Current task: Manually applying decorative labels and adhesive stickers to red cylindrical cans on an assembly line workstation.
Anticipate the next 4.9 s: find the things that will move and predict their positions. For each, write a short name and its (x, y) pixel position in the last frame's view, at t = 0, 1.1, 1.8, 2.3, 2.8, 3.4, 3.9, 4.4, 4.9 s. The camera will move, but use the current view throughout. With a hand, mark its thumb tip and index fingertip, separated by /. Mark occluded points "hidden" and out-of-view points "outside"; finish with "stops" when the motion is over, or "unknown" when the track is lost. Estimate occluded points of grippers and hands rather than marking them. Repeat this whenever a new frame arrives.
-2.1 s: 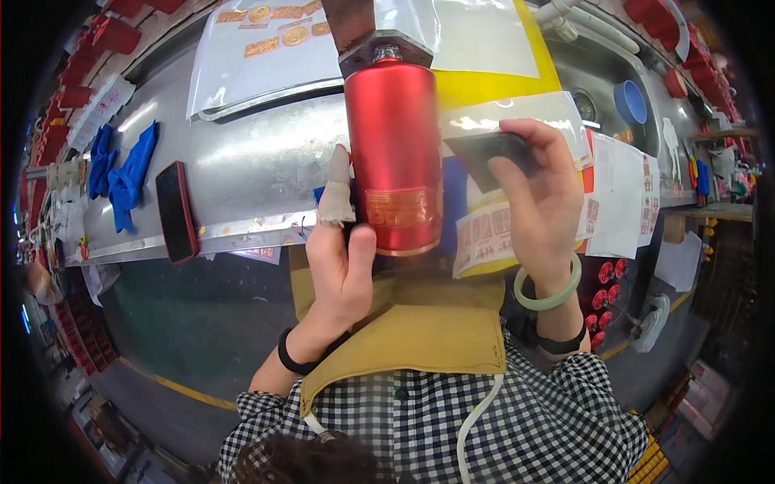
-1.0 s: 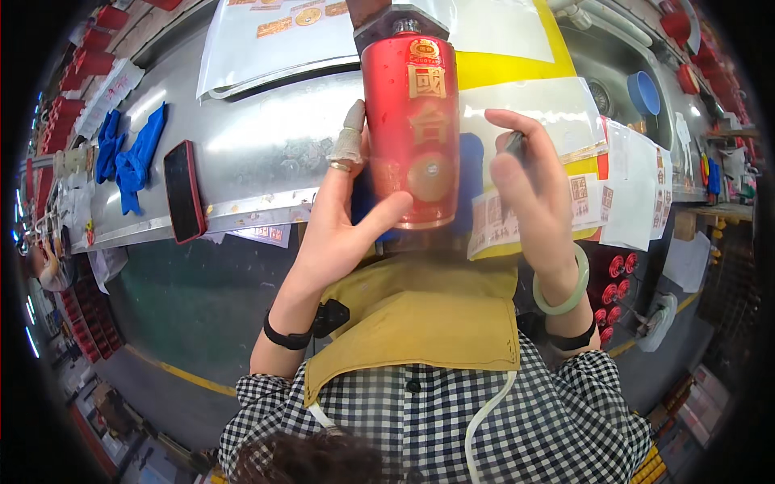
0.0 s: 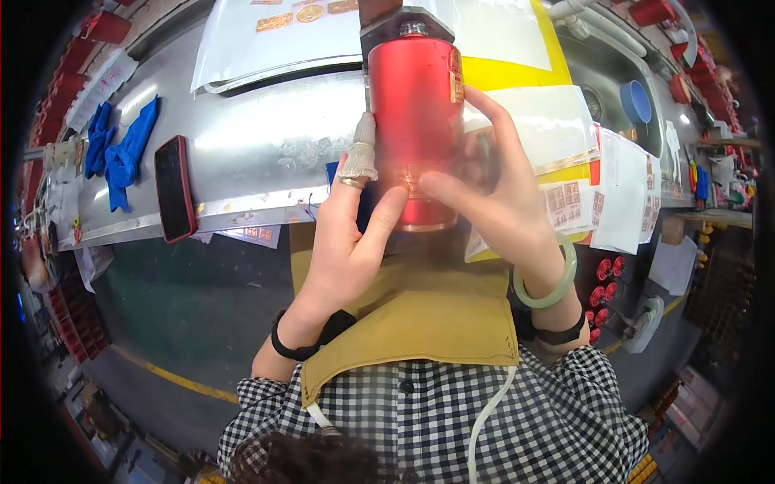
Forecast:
dark flat scraper: (482, 157) (510, 116) (468, 144) (469, 143) (509, 118) (518, 130) (524, 140) (471, 151) (472, 147)
left hand: (403, 195)/(380, 130) (406, 215)/(391, 172) (415, 202)/(370, 106) (418, 213)/(360, 108) (411, 215)/(367, 137) (407, 213)/(372, 147) (414, 233)/(397, 203) (400, 189)/(362, 113) unknown
right hand: (426, 181)/(461, 99) (496, 116)/(497, 72) (414, 176)/(453, 82) (418, 173)/(455, 74) (496, 123)/(507, 75) (475, 144)/(457, 124) (527, 140)/(541, 110) (409, 177)/(446, 121) (409, 171)/(446, 120)

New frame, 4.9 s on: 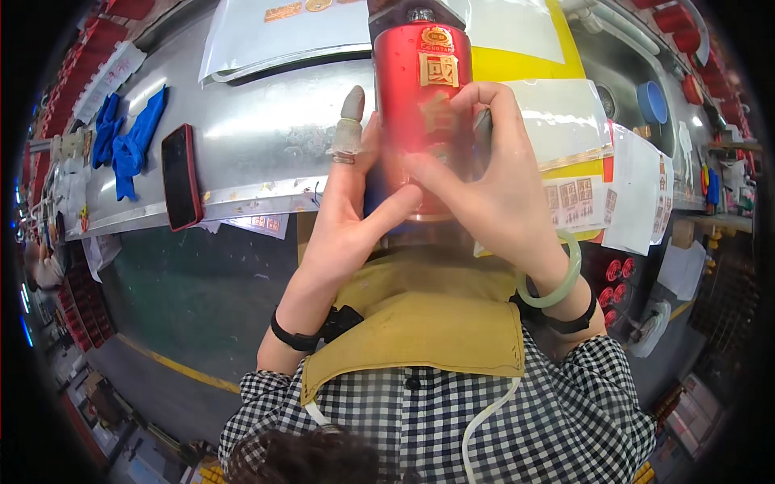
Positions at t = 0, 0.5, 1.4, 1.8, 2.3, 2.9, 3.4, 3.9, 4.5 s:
dark flat scraper: (482, 136) (525, 147) (511, 187) (496, 202) (486, 212) (493, 207) (490, 211) (486, 211) (504, 211)
right hand: (417, 160)/(455, 108) (482, 138)/(480, 112) (467, 186)/(478, 142) (492, 191)/(501, 158) (484, 198)/(489, 182) (465, 196)/(486, 179) (462, 199)/(485, 182) (447, 201)/(480, 180) (500, 182)/(500, 179)

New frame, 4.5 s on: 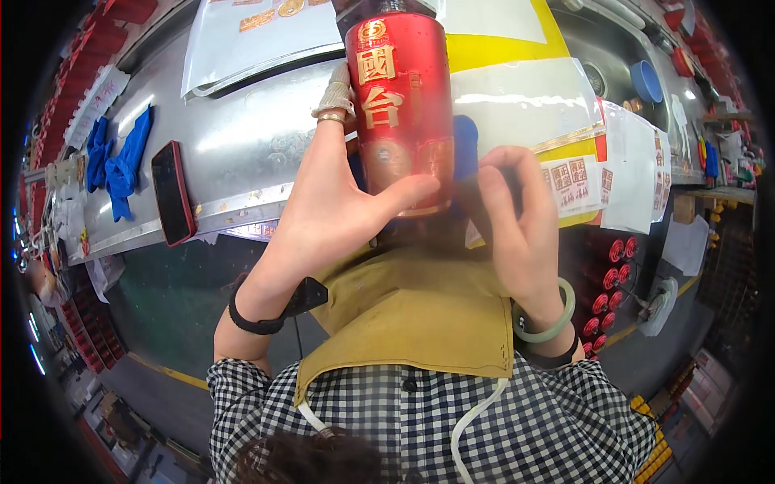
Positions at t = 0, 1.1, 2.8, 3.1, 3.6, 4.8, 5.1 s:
dark flat scraper: (490, 200) (451, 186) (401, 215) (407, 172) (415, 109) (444, 92) (418, 104)
left hand: (429, 182)/(365, 73) (400, 197)/(357, 148) (415, 192)/(339, 120) (419, 197)/(343, 119) (403, 195)/(361, 137) (396, 198)/(350, 133) (401, 203)/(349, 128)
right hand: (484, 171)/(485, 167) (463, 238)/(446, 220) (457, 222)/(432, 199) (429, 195)/(409, 183) (447, 175)/(427, 159) (470, 137)/(455, 124) (447, 151)/(433, 124)

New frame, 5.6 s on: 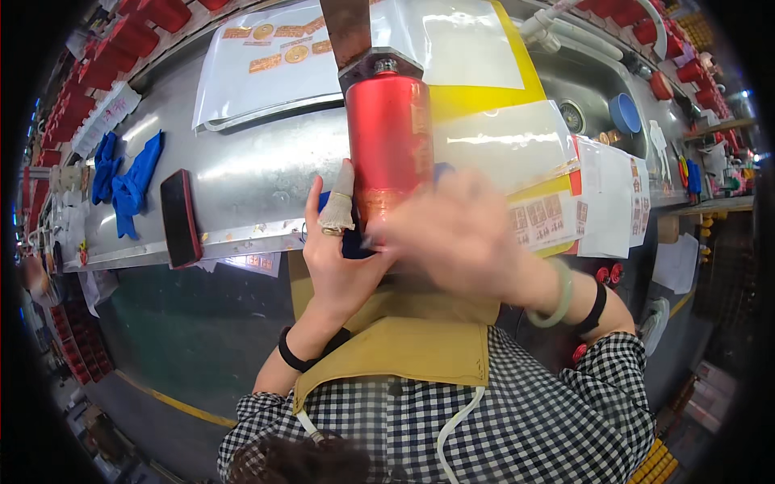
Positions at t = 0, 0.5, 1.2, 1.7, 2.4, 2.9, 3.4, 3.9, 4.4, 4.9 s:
dark flat scraper: hidden hidden (483, 100) (383, 215) (464, 189) (481, 182) (475, 144) (488, 162) (378, 70) (374, 119)
left hand: (402, 235)/(354, 171) (407, 236)/(349, 168) (407, 237)/(401, 188) (401, 244)/(353, 174) (386, 241)/(357, 188) (381, 241)/(364, 228) (380, 241)/(354, 209) (395, 228)/(405, 192) (416, 240)/(335, 162) (392, 232)/(335, 168)
right hand: (415, 227)/(404, 216) (416, 234)/(400, 229) (475, 104)/(479, 82) (415, 225)/(402, 215) (436, 212)/(442, 186) (478, 175)/(493, 150) (470, 146)/(472, 126) (491, 163)/(494, 141) (400, 95)/(391, 79) (401, 159)/(393, 149)

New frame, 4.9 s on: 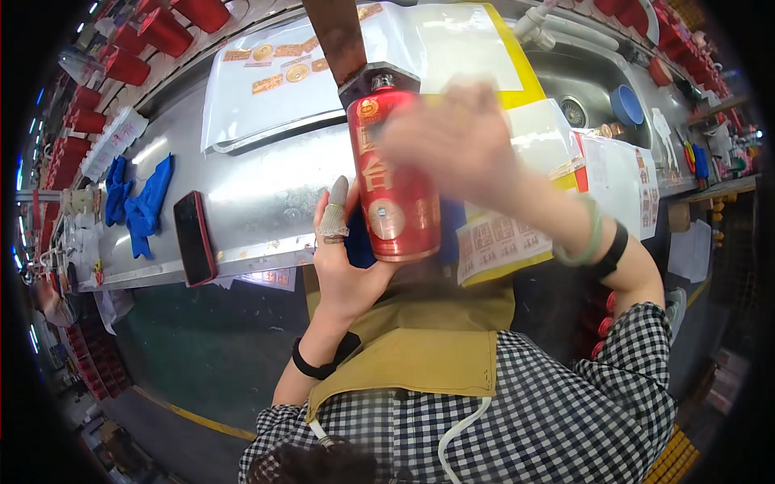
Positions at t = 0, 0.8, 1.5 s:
dark flat scraper: (377, 132) (401, 166) (421, 195)
left hand: (404, 241)/(343, 181) (412, 244)/(344, 178) (421, 242)/(350, 176)
right hand: (406, 169)/(398, 160) (413, 248)/(404, 248) (440, 226)/(425, 216)

